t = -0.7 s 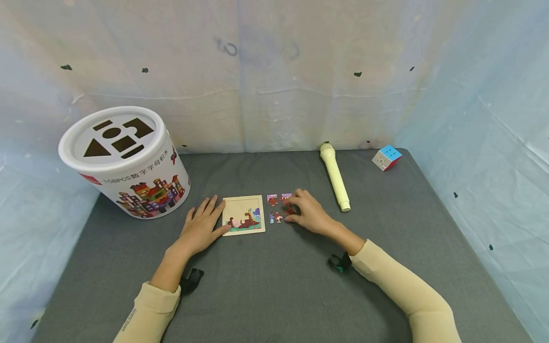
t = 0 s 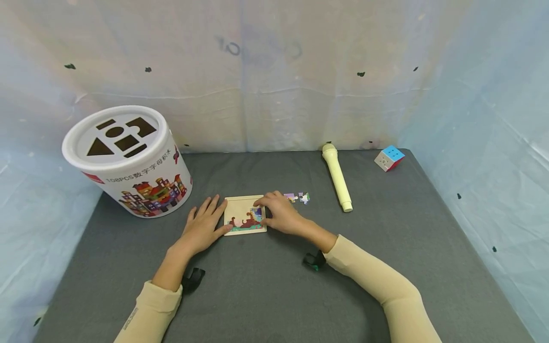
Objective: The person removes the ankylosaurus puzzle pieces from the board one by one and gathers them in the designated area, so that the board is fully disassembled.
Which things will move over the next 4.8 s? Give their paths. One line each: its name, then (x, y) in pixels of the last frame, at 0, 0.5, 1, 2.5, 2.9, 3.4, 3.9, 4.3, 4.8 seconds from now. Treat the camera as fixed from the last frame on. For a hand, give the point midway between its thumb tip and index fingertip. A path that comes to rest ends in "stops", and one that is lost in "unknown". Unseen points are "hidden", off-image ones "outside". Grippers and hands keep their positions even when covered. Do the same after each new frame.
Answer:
purple-edged puzzle piece with dinosaur tail: (256, 213) (257, 213) (257, 213) (257, 214) (257, 212) (264, 207) (286, 206) (299, 207) (306, 211)
right hand: (253, 216) (250, 217) (249, 216) (252, 213) (251, 212) (259, 206) (279, 205) (295, 206) (302, 211)

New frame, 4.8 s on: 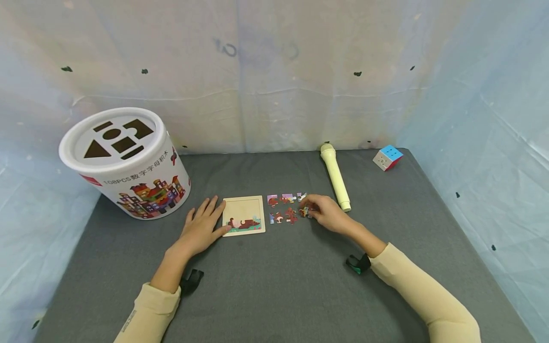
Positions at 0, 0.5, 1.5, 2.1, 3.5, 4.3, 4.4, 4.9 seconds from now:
right hand: (300, 211) (300, 213) (299, 214) (299, 213) (300, 215) (297, 214) (292, 212) (245, 216)

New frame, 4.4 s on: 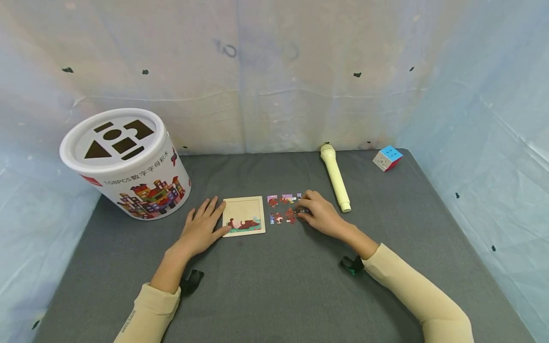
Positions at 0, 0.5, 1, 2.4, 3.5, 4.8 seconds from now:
right hand: (292, 212) (245, 216) (226, 225) (225, 227) (226, 223) (234, 218)

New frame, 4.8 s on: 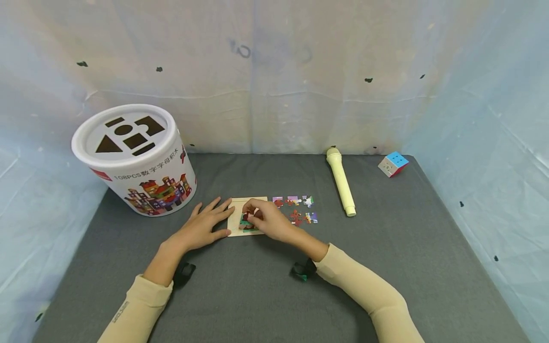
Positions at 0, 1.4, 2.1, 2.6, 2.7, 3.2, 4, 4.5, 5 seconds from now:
green corner puzzle piece with dinosaur foot: (246, 223) (284, 238) (285, 241) stops
right hand: (240, 218) (278, 238) (278, 243) (277, 243) (276, 242) (277, 241) (278, 244) (277, 245) (275, 238)

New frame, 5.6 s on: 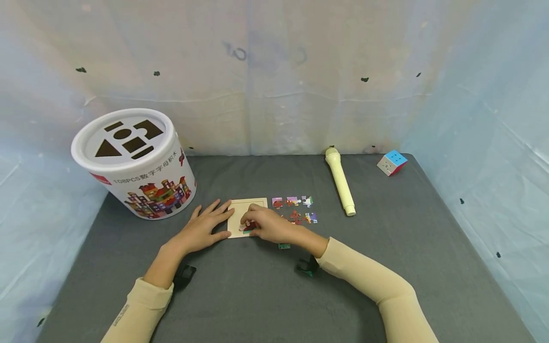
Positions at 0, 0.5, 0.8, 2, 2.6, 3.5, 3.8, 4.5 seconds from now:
red and pink puzzle piece with green edge: (247, 228) (247, 227) (246, 227) (247, 227) (249, 228) (264, 225) (281, 231) (299, 241)
right hand: (240, 232) (240, 228) (241, 229) (242, 225) (244, 223) (260, 223) (276, 228) (296, 239)

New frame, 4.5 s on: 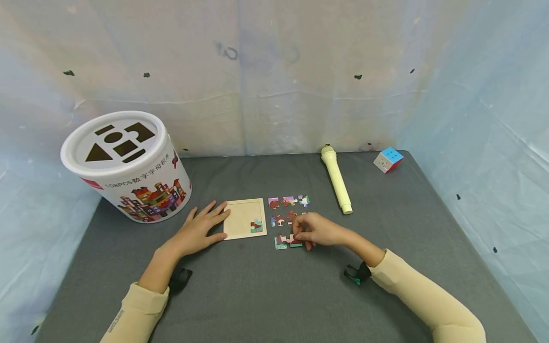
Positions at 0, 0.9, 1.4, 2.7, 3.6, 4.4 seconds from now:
right hand: (292, 239) (291, 243) (291, 244) (291, 244) (277, 216) (247, 228)

